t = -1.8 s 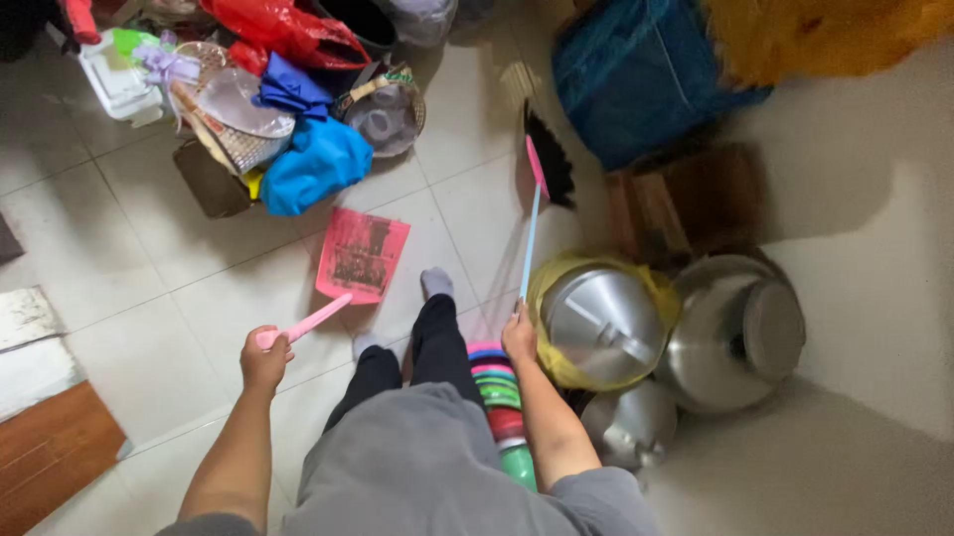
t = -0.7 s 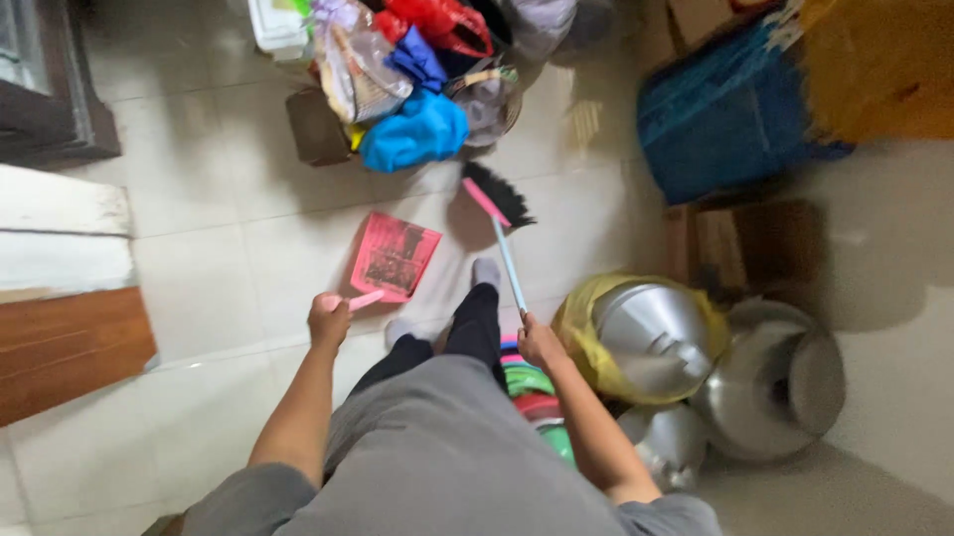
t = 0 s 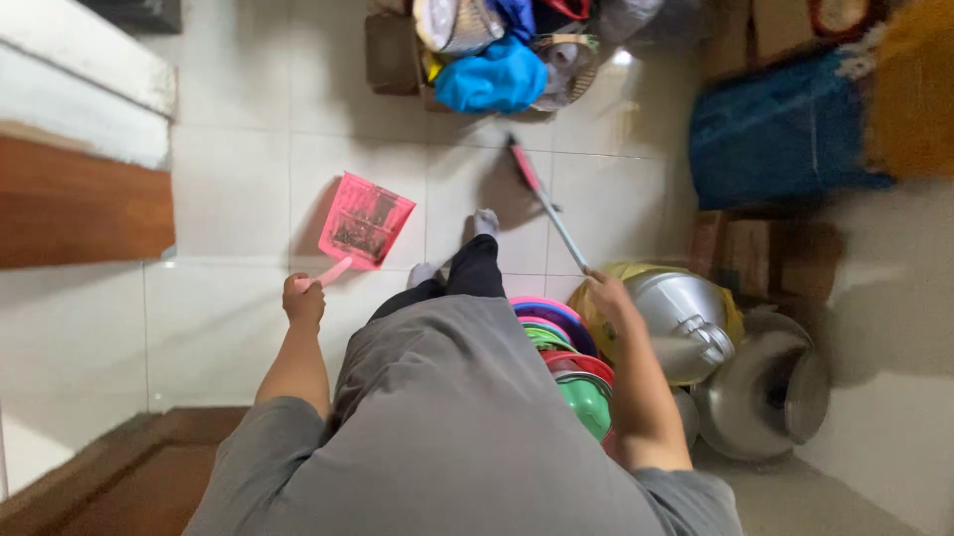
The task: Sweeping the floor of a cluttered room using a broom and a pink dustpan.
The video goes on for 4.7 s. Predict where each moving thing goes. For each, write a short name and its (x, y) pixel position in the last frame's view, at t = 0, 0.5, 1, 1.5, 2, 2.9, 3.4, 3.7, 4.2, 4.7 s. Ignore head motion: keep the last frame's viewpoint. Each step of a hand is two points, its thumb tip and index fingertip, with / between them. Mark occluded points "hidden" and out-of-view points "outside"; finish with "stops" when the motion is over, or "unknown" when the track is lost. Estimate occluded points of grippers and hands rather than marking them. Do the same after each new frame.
pink long-handled dustpan: (364, 226) (343, 254) (360, 223) (382, 190) (324, 178) (185, 113) (160, 16) outside outside (139, 46)
pink broom with black bristles and pale blue handle: (538, 191) (396, 179) (410, 127) (421, 136) (365, 51) outside outside outside outside outside
left hand: (318, 280)/(307, 273) (296, 300)/(283, 295) (325, 274)/(308, 273) (362, 227)/(348, 227) (309, 225)/(297, 234) (158, 151)/(150, 155) (125, 73)/(117, 83) (115, 43)/(101, 53) (102, 37)/(88, 48) (122, 117)/(115, 124)
right hand: (588, 278)/(586, 270) (472, 240)/(467, 233) (548, 150)/(538, 143) (532, 138)/(518, 137) (523, 93)/(515, 89) (325, 30)/(331, 35) outside outside outside outside

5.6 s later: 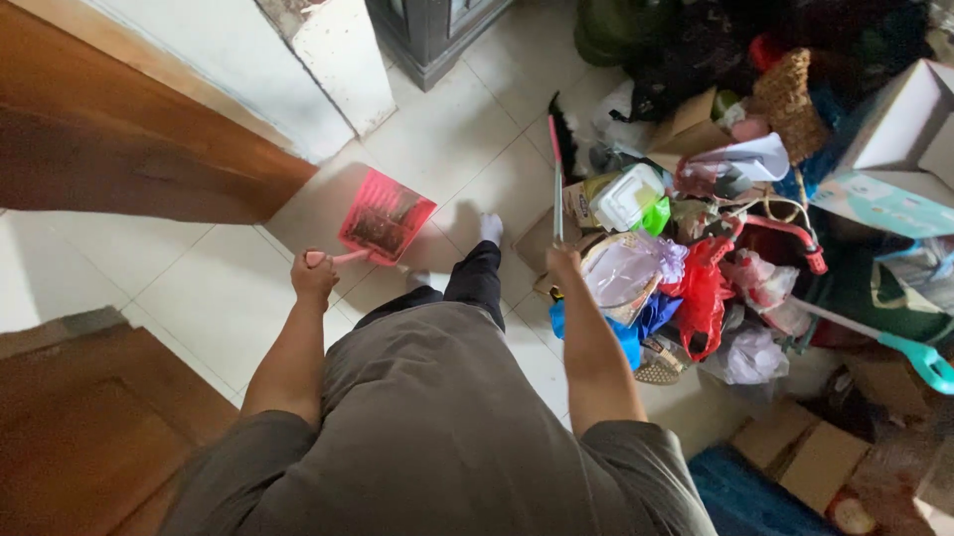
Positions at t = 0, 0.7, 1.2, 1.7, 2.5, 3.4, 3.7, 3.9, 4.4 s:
pink long-handled dustpan: (383, 220) (416, 149) (411, 130) (383, 178) (373, 167) (364, 194) (352, 236) (338, 264) (313, 304)
pink broom with black bristles and pale blue handle: (558, 171) (463, 128) (465, 55) outside (416, 29) (446, 91) (439, 172) (436, 205) (504, 239)
left hand: (330, 256)/(319, 247) (339, 193)/(335, 185) (364, 231)/(347, 235) (340, 241)/(327, 246) (334, 250)/(322, 255) (312, 242)/(301, 242) (271, 295)/(262, 290) (267, 315)/(258, 309) (247, 328)/(233, 323)
right hand: (554, 259)/(552, 259) (588, 228)/(580, 219) (546, 73)/(551, 90) outside (505, 122)/(495, 104) (534, 190)/(527, 159) (487, 284)/(489, 261) (500, 328)/(507, 310) (499, 328)/(500, 331)

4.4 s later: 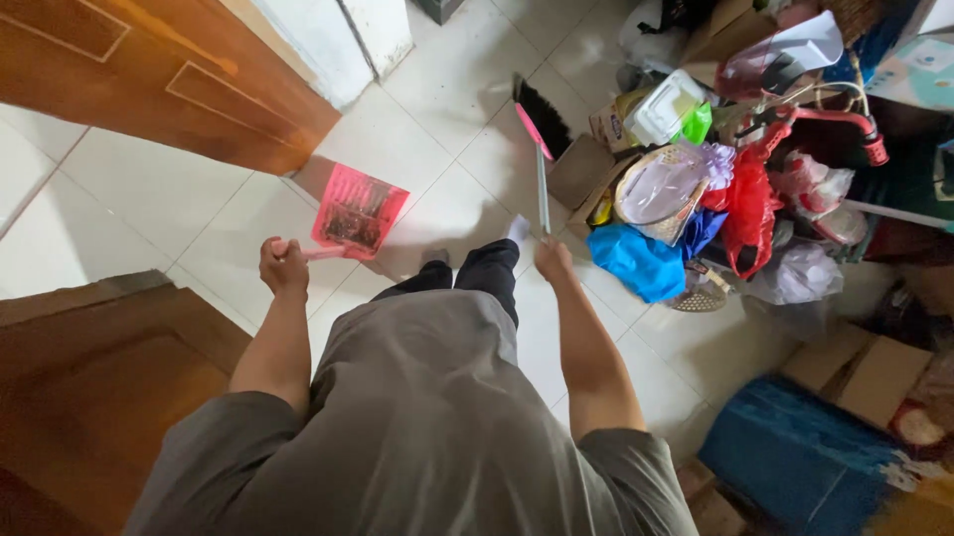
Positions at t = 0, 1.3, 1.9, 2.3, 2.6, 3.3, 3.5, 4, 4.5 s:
pink long-handled dustpan: (355, 216) (342, 167) (354, 205) (377, 189) (421, 157) (453, 70) (459, 51) (459, 74) (449, 122)
pink broom with black bristles and pale blue handle: (538, 149) (440, 145) (448, 157) (435, 166) (569, 135) outside outside (504, 94) (553, 143)
left hand: (293, 239)/(279, 236) (285, 215)/(272, 210) (303, 226)/(288, 222) (320, 207)/(309, 201) (357, 178)/(352, 169) (400, 114)/(387, 105) (387, 71)/(387, 67) (425, 80)/(404, 73) (385, 178)/(374, 168)
right hand: (538, 243)/(539, 247) (558, 310)/(561, 286) (500, 254)/(498, 232) (550, 277)/(552, 262) (583, 235)/(590, 220) (614, 72)/(613, 76) (613, 83)/(609, 65) (616, 198)/(612, 192) (585, 304)/(594, 282)

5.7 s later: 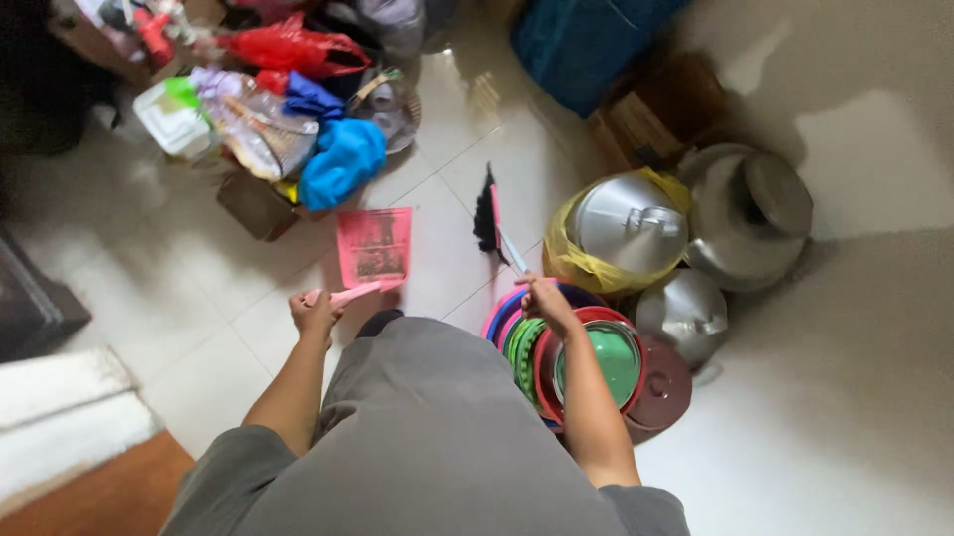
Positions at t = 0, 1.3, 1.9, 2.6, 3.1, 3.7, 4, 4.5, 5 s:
pink long-handled dustpan: (374, 253) (454, 102) (498, 71) (488, 80) (468, 113) (456, 157) (407, 225) (334, 419) outside
pink broom with black bristles and pale blue handle: (498, 231) (534, 117) (558, 65) (539, 84) (505, 164) (442, 299) (384, 360) (248, 508) outside
left hand: (326, 292)/(310, 292) (411, 136)/(403, 125) (455, 92)/(445, 86) (459, 96)/(446, 84) (408, 138)/(402, 132) (406, 190)/(410, 184) (371, 228)/(377, 222) (310, 360)/(319, 361) (305, 497)/(310, 499)
right hand: (530, 281)/(518, 286) (544, 207)/(540, 204) (592, 161)/(590, 164) (586, 176)/(587, 183) (484, 309)/(495, 306) (359, 397)/(372, 400) (268, 433)/(280, 444) (124, 478)/(129, 480) (150, 517)/(151, 518)

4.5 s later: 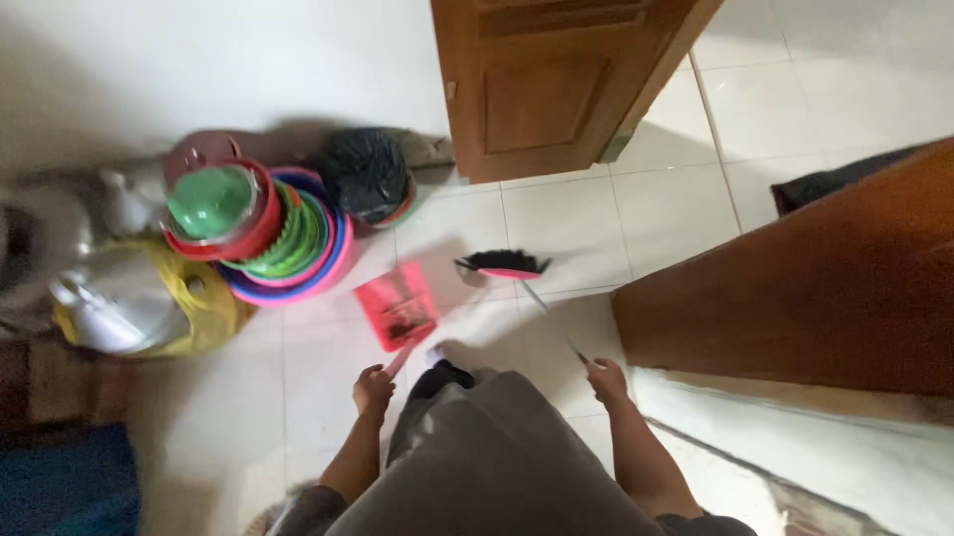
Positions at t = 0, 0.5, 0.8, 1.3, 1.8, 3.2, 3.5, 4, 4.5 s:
pink long-handled dustpan: (396, 308) (507, 209) (554, 162) (633, 138) (724, 80) outside outside outside outside
pink broom with black bristles and pale blue handle: (520, 281) (592, 233) (628, 207) (695, 169) (778, 126) outside outside outside outside
left hand: (381, 366)/(381, 361) (439, 265)/(441, 261) (475, 207)/(482, 204) (558, 149)/(562, 154) (647, 93)/(651, 98) outside outside outside outside
right hand: (585, 362)/(591, 358) (590, 320)/(597, 319) (616, 272)/(627, 278) (668, 232)/(671, 236) (744, 176)/(746, 181) (907, 74)/(905, 81) (882, 34)/(877, 44) outside outside

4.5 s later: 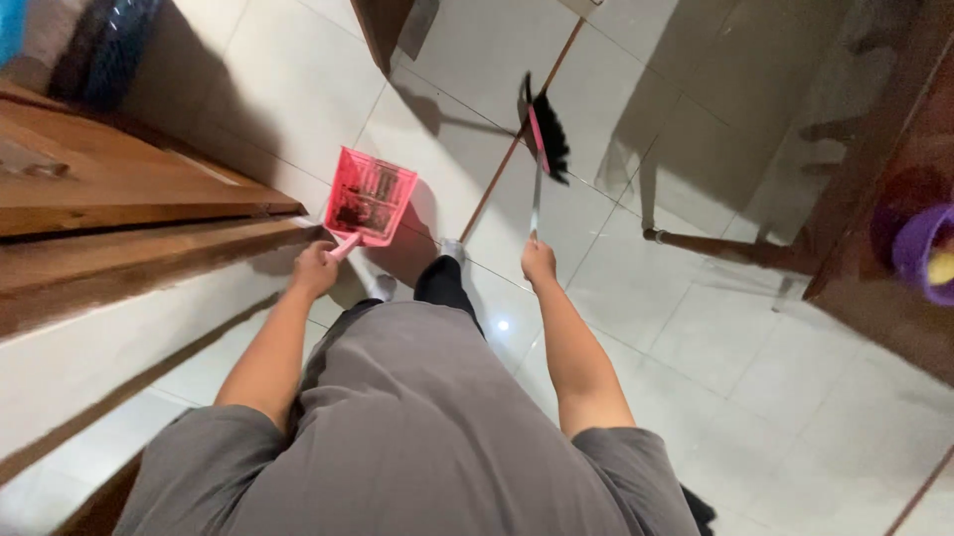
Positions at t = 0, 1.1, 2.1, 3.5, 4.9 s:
pink long-handled dustpan: (367, 201) (327, 147) outside outside outside
pink broom with black bristles and pale blue handle: (538, 164) (370, 102) outside outside outside
left hand: (332, 252)/(332, 241) (305, 203)/(301, 195) outside outside outside
right hand: (530, 239)/(524, 253) (515, 198)/(509, 191) outside outside outside

